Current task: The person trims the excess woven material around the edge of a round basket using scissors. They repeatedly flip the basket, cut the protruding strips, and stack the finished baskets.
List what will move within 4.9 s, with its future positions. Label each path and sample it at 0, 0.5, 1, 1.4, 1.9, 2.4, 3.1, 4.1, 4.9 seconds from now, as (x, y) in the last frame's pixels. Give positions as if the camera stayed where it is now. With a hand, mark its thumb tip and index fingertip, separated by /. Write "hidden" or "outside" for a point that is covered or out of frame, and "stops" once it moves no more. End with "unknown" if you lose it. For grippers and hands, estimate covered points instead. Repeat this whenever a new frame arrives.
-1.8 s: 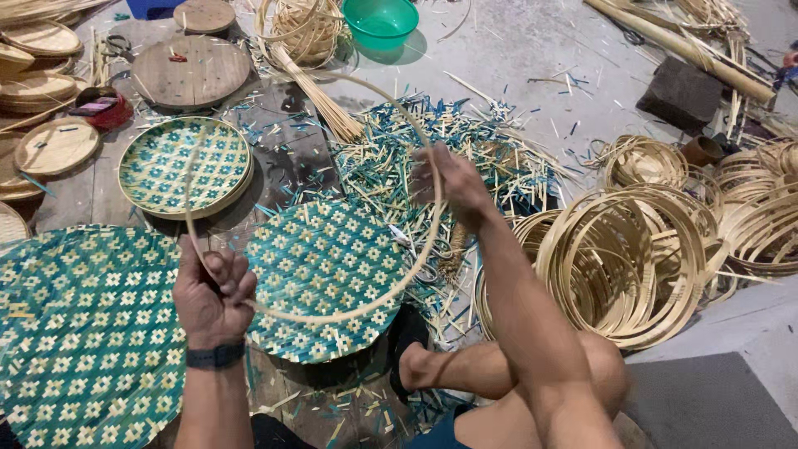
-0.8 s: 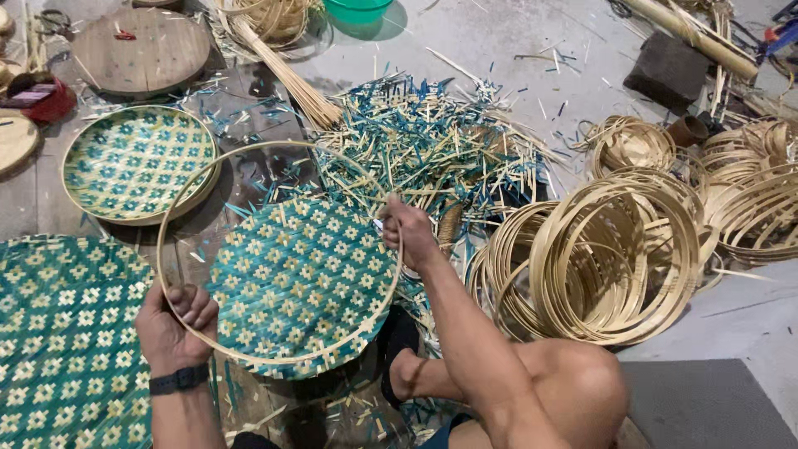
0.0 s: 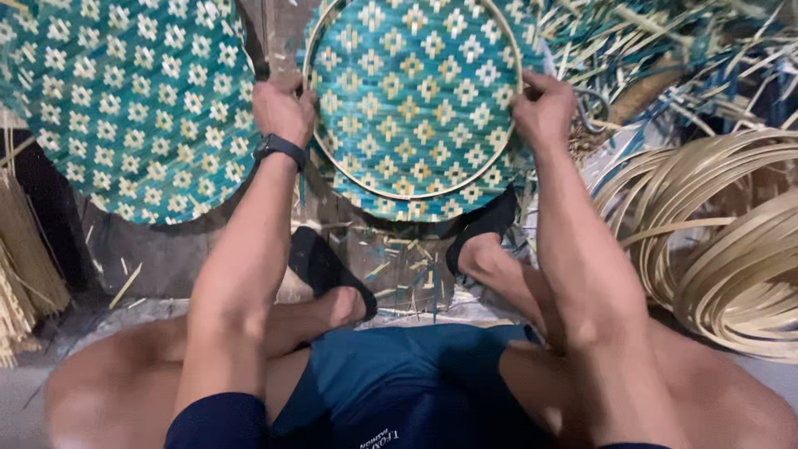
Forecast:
bamboo hoop: (413, 90) (414, 95) (403, 121) (413, 100) (412, 110) (438, 118) (435, 120) (426, 117) (438, 116)
teal patterned woven mat: (418, 100) (418, 100) (418, 100) (418, 100) (458, 114) (472, 101) (492, 86) (458, 99) (482, 85)
left hand: (311, 96)/(301, 79) (311, 95)/(296, 100) (327, 93)/(308, 83) (330, 83)/(323, 83) (333, 68)/(307, 56) (424, 4)/outside (430, 7)/outside outside/(410, 16) (356, 54)/(348, 65)
right hand: (517, 96)/(523, 71) (513, 106)/(523, 81) (511, 112)/(516, 109) (518, 100)/(527, 92) (464, 143)/(492, 80) (406, 186)/(401, 162) (464, 6)/outside (513, 40)/(495, 70) (403, 6)/(442, 28)

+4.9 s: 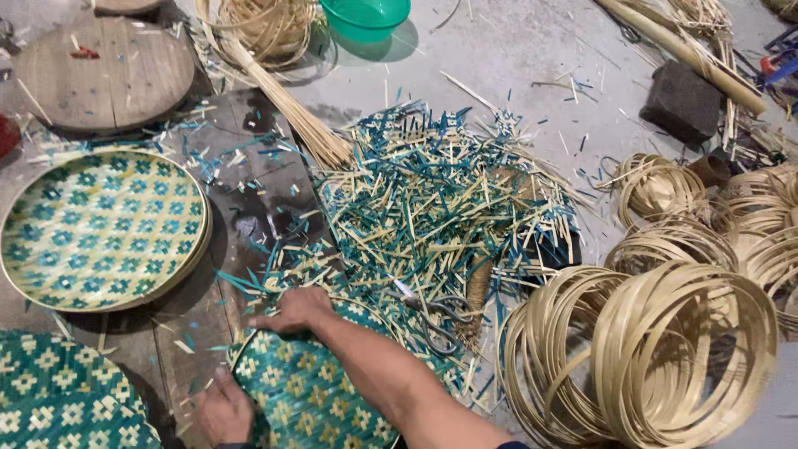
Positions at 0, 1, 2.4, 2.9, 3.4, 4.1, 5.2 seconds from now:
bamboo hoop: (318, 380) (311, 390) (275, 373) (315, 405) (316, 404) (315, 414) (290, 407)
teal patterned woven mat: (318, 380) (312, 401) (280, 379) (322, 413) (319, 407) (319, 416) (287, 411)
round wooden mold: hidden hidden hidden (316, 405) (316, 404) (315, 414) (290, 407)
metal scissors: (428, 312) (428, 312) (428, 312) (428, 312) (428, 312) (428, 312) (383, 360)
left hand: (226, 371)/(222, 380) (224, 348)/(217, 366) (145, 420)/(169, 393) (244, 418)/(236, 422) (253, 436)/outside (243, 443)/outside (352, 429)/(327, 378)
right hand: (252, 327)/(292, 318) outside (400, 314)/(377, 322) (378, 357)/(389, 345) (373, 368)/(398, 366) (390, 345)/(398, 340) (397, 379)/(403, 354)

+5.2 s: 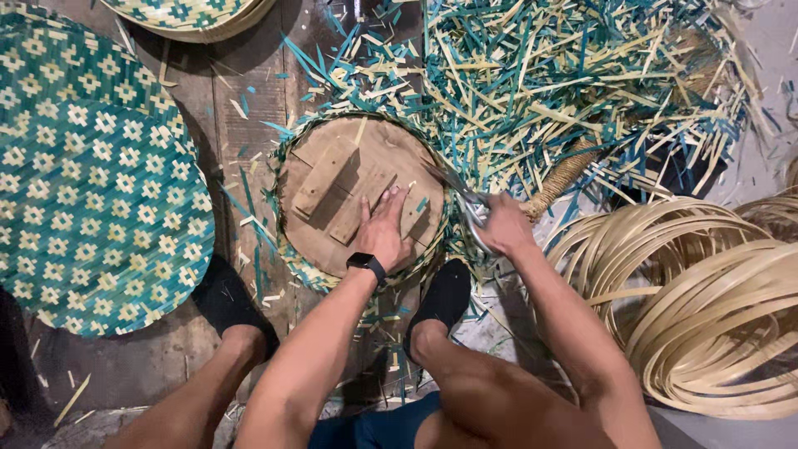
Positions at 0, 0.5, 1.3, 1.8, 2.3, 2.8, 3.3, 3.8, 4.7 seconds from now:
bamboo hoop: (362, 197) (359, 194) (368, 203) (370, 209) (370, 212) (363, 219) (367, 213) (365, 209) (360, 212)
teal patterned woven mat: (359, 200) (358, 196) (365, 203) (367, 209) (368, 211) (361, 217) (365, 212) (362, 208) (359, 211)
round wooden mold: (362, 197) (359, 194) (368, 203) (370, 209) (370, 212) (363, 219) (367, 213) (365, 211) (360, 212)
metal scissors: (466, 197) (450, 171) (462, 173) (459, 168) (467, 175) (458, 180) (441, 171) (438, 166) (435, 167)
left hand: (409, 241)/(403, 188) (401, 243)/(403, 194) (376, 256)/(407, 223) (364, 265)/(399, 243) (399, 176)/(334, 184) (421, 194)/(350, 178) (431, 218)/(367, 175) (426, 239)/(377, 177) (402, 261)/(396, 194)
right hand: (467, 220)/(484, 201) (459, 195)/(486, 176) (468, 192)/(491, 177) (467, 183)/(484, 164) (466, 193)/(496, 178) (464, 195)/(488, 184) (458, 193)/(476, 171) (451, 189)/(473, 178) (454, 184)/(461, 163)

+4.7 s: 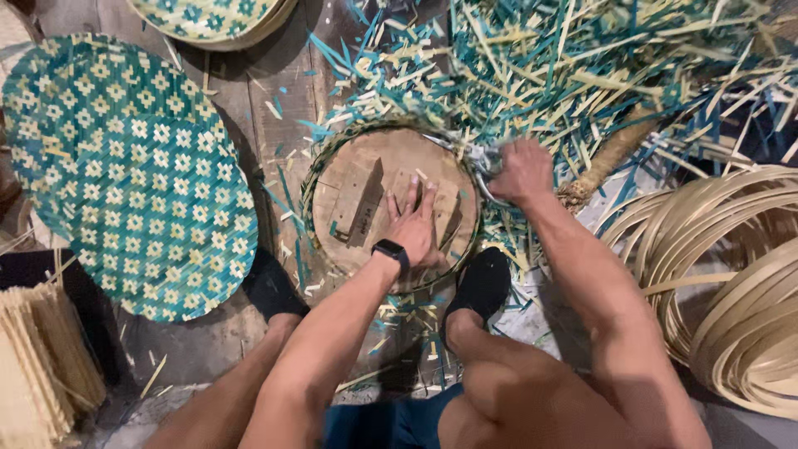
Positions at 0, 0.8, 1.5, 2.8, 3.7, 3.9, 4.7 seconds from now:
metal scissors: (474, 155) (482, 170) (490, 166) (461, 158) (475, 167) (478, 168) (460, 161)
left hand: (439, 255)/(430, 186) (424, 269)/(444, 213) (415, 247)/(443, 221) (438, 186)/(358, 174) (446, 226)/(385, 171) (447, 229)/(386, 172) (442, 246)/(397, 174)
right hand: (496, 171)/(503, 148) (488, 194)/(519, 173) (510, 180)/(521, 181) (481, 188)/(510, 164) (494, 179)/(517, 160) (493, 193)/(521, 166) (481, 181)/(502, 162)

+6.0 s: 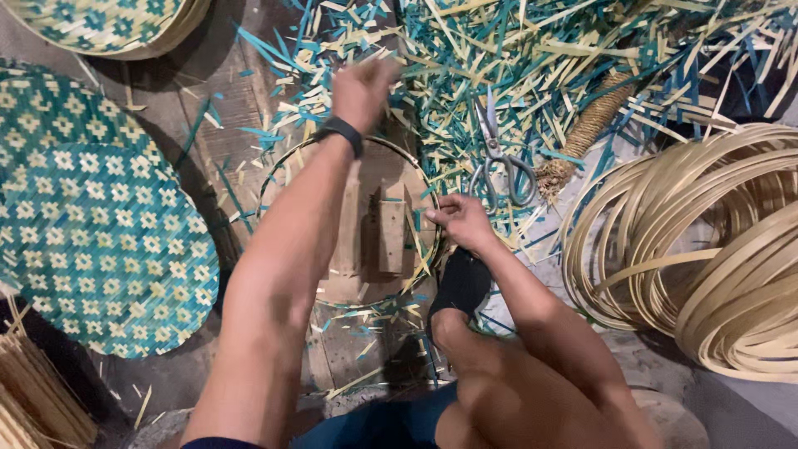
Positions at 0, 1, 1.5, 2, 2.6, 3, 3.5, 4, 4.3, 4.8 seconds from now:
bamboo hoop: (350, 221) (350, 211) (348, 209) (350, 163) (342, 186) (328, 188) (222, 131) (318, 178) (345, 174) (361, 164)
teal patterned woven mat: hidden hidden hidden hidden hidden (319, 174) (222, 131) (318, 178) (346, 173) (362, 163)
round wooden mold: (355, 222) (355, 222) (355, 222) (352, 167) (346, 183) (371, 188) (428, 212) (390, 189) (369, 176) (337, 156)
left hand: (399, 82)/(390, 61) (281, 170)/(268, 172) (277, 223)/(267, 237) (331, 247)/(330, 251) (310, 250)/(310, 255) (303, 259)/(267, 221) (80, 159)/(113, 149) (198, 143)/(215, 164) (313, 181)/(262, 149) (382, 288)/(392, 257)
right hand: (427, 214)/(434, 209) (451, 227)/(452, 227) (427, 238)/(434, 224) (441, 206)/(448, 201) (414, 203)/(435, 171) (379, 188)/(372, 160) (461, 207)/(434, 203) (457, 214)/(445, 231) (435, 234)/(453, 246) (449, 260)/(442, 272)

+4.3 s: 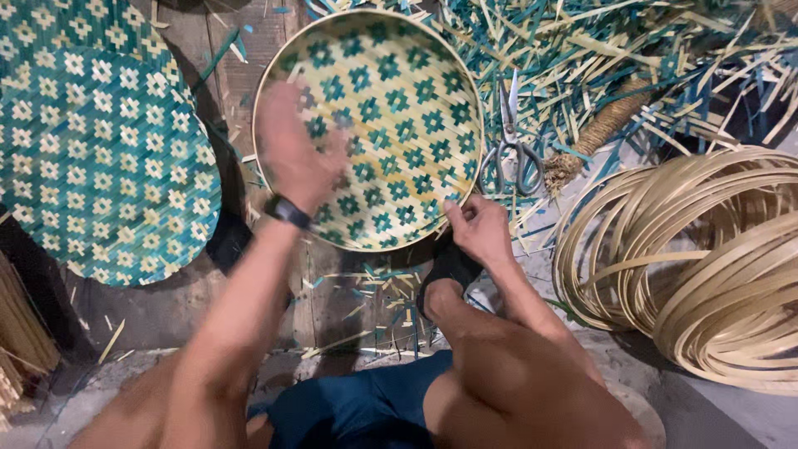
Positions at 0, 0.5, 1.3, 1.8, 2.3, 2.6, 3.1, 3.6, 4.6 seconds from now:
bamboo hoop: (369, 131) (387, 123) (387, 65) outside outside outside outside hidden hidden
teal patterned woven mat: (369, 131) (387, 123) (388, 65) outside outside outside outside hidden hidden
round wooden mold: (387, 142) (356, 118) (356, 118) (356, 118) (356, 118) (356, 118) (356, 118) hidden hidden
teal patterned woven mat: (110, 168) (110, 168) (110, 168) (110, 168) (110, 168) (110, 168) (63, 165) (345, 143) (382, 114)
teal patterned woven mat: hidden hidden hidden hidden hidden hidden hidden (80, 137) (49, 101)
left hand: (337, 132)/(295, 88) (386, 252)/(400, 222) (353, 205)/(372, 177) outside outside (213, 25)/outside (98, 185)/(60, 153) (406, 253)/(421, 220) (115, 188)/(86, 146)
right hand: (445, 204)/(459, 219) (455, 232)/(444, 245) (453, 224)/(450, 215) (455, 225)/(450, 220) (457, 225)/(450, 222) (457, 222)/(451, 220) (456, 209)/(455, 208) (464, 160)/(446, 155) (472, 121)/(474, 111)

